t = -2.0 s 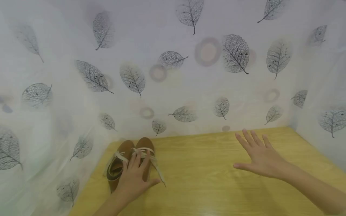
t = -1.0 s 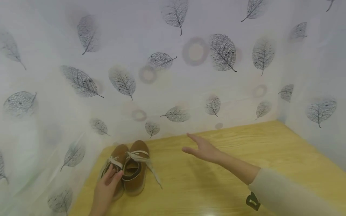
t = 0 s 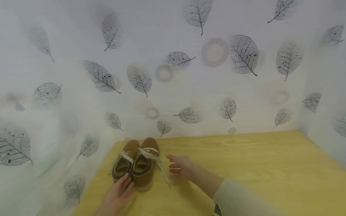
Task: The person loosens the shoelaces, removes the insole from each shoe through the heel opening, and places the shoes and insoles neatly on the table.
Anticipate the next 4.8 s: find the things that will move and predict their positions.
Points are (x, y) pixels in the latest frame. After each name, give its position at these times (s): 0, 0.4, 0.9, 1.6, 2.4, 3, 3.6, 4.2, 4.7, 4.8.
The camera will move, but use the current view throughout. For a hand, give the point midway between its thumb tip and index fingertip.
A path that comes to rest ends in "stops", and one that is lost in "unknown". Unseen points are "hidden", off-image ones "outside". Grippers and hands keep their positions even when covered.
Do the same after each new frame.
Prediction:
brown leather shoe: (145, 163) (145, 163) (148, 161) (151, 161) (159, 161) (163, 164) (171, 167) (178, 168) (182, 170) (182, 170)
cream shoelace: (146, 153) (146, 153) (146, 153) (151, 153) (157, 153) (161, 156) (168, 158) (174, 160) stops
left hand: (125, 174) (132, 170) (139, 168) (145, 170) (154, 172) (161, 175) (171, 180) (179, 182) (187, 185) (182, 185)
right hand: (167, 158) (155, 165) (149, 169) (154, 169) (163, 171) (169, 172) (179, 176) (184, 181) (191, 182) (191, 182)

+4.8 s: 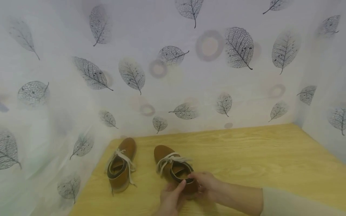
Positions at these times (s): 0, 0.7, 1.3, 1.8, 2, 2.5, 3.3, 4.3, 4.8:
brown leather shoe: (175, 169) (178, 173) (183, 179) (186, 179) (188, 179) (191, 178) (202, 183) stops
cream shoelace: (171, 159) (174, 162) (177, 170) (178, 171) (180, 173) (185, 174) (196, 177) stops
left hand: (177, 182) (172, 174) (177, 175) (175, 175) (176, 175) (180, 178) unknown
right hand: (187, 179) (195, 179) (203, 181) (210, 179) (212, 178) (215, 173) (227, 175) (227, 173) (223, 174)

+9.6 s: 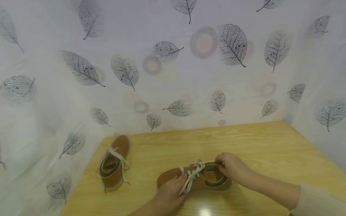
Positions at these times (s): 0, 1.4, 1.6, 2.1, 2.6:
left hand: (188, 185) (163, 160) (153, 157) (133, 159) (113, 167)

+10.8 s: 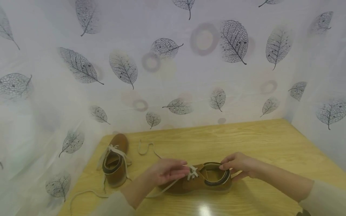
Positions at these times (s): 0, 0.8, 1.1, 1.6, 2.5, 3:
left hand: (185, 164) (198, 175) (196, 177) (197, 176) (190, 171) (167, 159)

